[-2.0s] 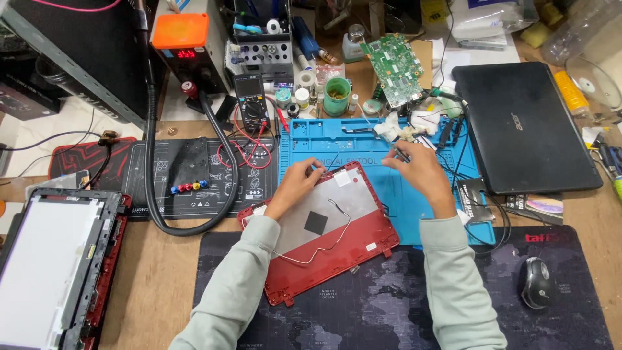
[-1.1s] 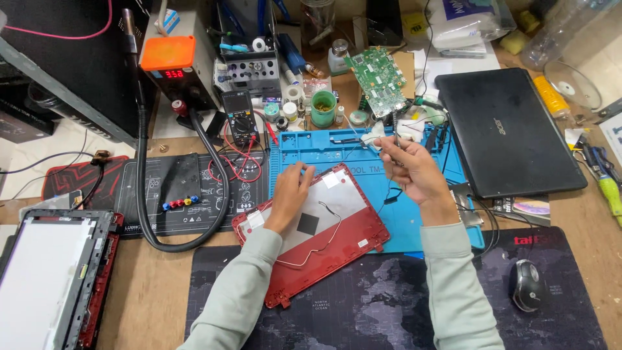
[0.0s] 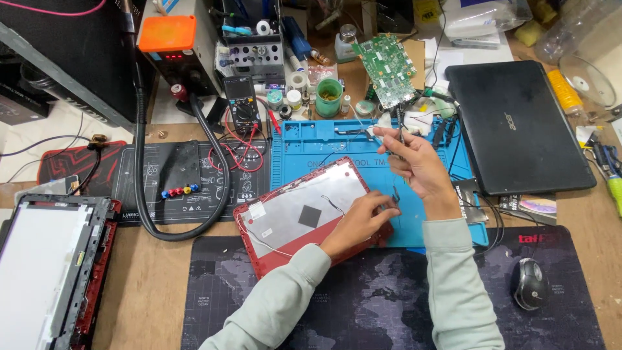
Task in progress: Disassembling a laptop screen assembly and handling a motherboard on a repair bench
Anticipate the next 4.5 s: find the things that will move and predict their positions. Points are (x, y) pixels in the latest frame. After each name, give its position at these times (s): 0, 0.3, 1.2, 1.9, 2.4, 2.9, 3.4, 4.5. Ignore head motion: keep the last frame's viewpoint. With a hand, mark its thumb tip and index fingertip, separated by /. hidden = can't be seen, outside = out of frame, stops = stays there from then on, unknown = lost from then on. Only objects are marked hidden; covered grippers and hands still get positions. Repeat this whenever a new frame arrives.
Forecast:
red laptop screen back cover: (313, 222) (313, 222) (315, 226) (314, 227) (313, 225) (266, 220) (146, 236) (58, 281)
metal tweezers: (400, 130) (406, 130) (366, 163) (374, 170) (377, 173) (331, 168) (199, 165) (80, 181)
thin black cable: (395, 190) (366, 154) (322, 228) (42, 291) stops
left hand: (399, 211)/(395, 212) (381, 183)/(384, 186) (290, 236)/(299, 236) (256, 241)/(252, 224) (250, 236)/(252, 224) (194, 247)/(196, 232) (44, 305)/(40, 286) outside
right hand: (385, 138)/(376, 129) (387, 140)/(381, 130) (360, 168)/(361, 172) (364, 177)/(372, 178) (367, 186)/(370, 181) (314, 177)/(315, 169) (189, 184)/(179, 168) (77, 197)/(80, 198)

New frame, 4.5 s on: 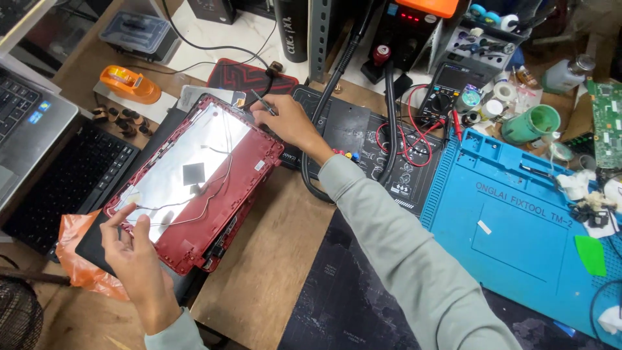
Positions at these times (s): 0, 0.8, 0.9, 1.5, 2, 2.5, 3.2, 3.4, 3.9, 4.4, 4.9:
red laptop screen back cover: (194, 183) (195, 166) stops
metal tweezers: (264, 103) (470, 200) (477, 207) (486, 197) (484, 196) (468, 199) (469, 199) (467, 200) (471, 198) (528, 146) (535, 50)
left hand: (141, 219)/(133, 208) (343, 191)/(347, 183) (380, 194)/(386, 189) (465, 151)/(469, 156) (460, 149)/(463, 153) (457, 148)/(461, 152) (459, 151)/(463, 155) (461, 152)/(463, 156) (460, 150)/(464, 154) (456, 146)/(458, 149) (457, 148)/(456, 152)
right hand: (257, 118)/(254, 119) (472, 177)/(463, 171) (484, 181)/(468, 175) (470, 194)/(464, 187) (499, 189)/(474, 186) (476, 193)/(469, 184) (472, 197)/(472, 186) (472, 196)/(471, 187) (479, 194)/(470, 187) (546, 142)/(550, 135) (542, 51)/(547, 50)

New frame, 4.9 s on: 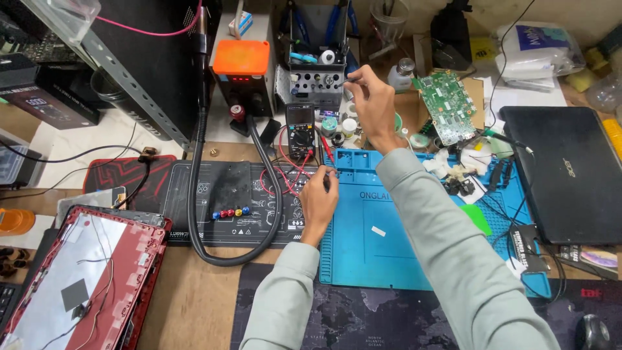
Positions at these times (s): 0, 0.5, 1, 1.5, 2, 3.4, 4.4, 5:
green laptop motherboard: (447, 106) (447, 106) (447, 106) (447, 106) (445, 102) (398, 180) (380, 214) (377, 215)
left hand: (332, 174)/(334, 176) (334, 175)/(338, 177) (336, 175)/(340, 178) (342, 178)/(343, 178) (343, 181)/(342, 177) (393, 204)/(365, 174) (371, 243)/(377, 197) (373, 239)/(365, 197)
right hand: (348, 83)/(350, 82) (340, 90)/(339, 85) (358, 114)/(361, 93) (436, 132)/(454, 116) (431, 134)/(463, 107) (421, 216)/(403, 189) (404, 237)/(407, 219) (402, 239)/(417, 232)

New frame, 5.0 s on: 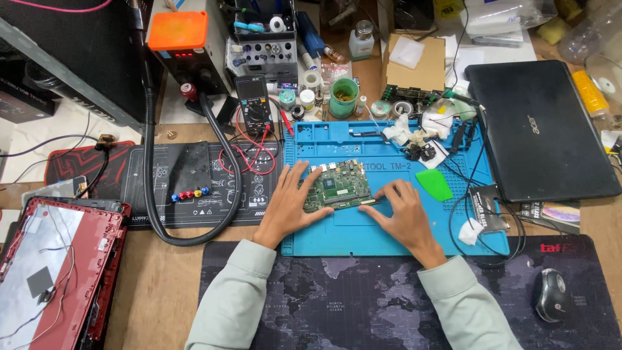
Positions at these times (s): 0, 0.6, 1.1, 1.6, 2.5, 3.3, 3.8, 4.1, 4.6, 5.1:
left hand: (333, 210)/(323, 168) (330, 208)/(321, 169) (328, 206)/(318, 171) (325, 205)/(318, 174) (327, 204)/(319, 169) (327, 204)/(319, 165) (327, 204)/(318, 166) (324, 195)/(315, 165) (328, 174)/(319, 150) (328, 174)/(322, 157)
right hand: (362, 208)/(377, 200) (362, 209)/(376, 206) (363, 208)/(374, 205) (365, 206)/(373, 202) (366, 204)/(373, 202) (365, 205)/(373, 200) (366, 204)/(372, 200) (366, 204)/(373, 201) (365, 203)/(373, 199) (369, 117)/(385, 97)

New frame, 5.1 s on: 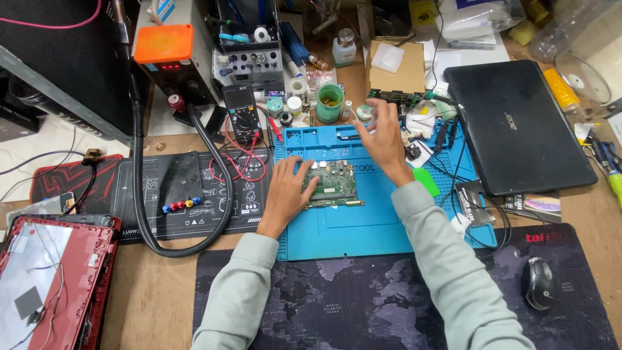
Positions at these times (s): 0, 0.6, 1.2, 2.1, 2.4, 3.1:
small needle-tip flux bottle: (347, 111) (347, 111) (363, 111) (374, 164) stops
right hand: (356, 121)/(370, 101) (352, 113)/(357, 100) (354, 116)/(365, 108) (369, 164)/(368, 163) (366, 164)/(370, 170) (368, 162)/(372, 174)

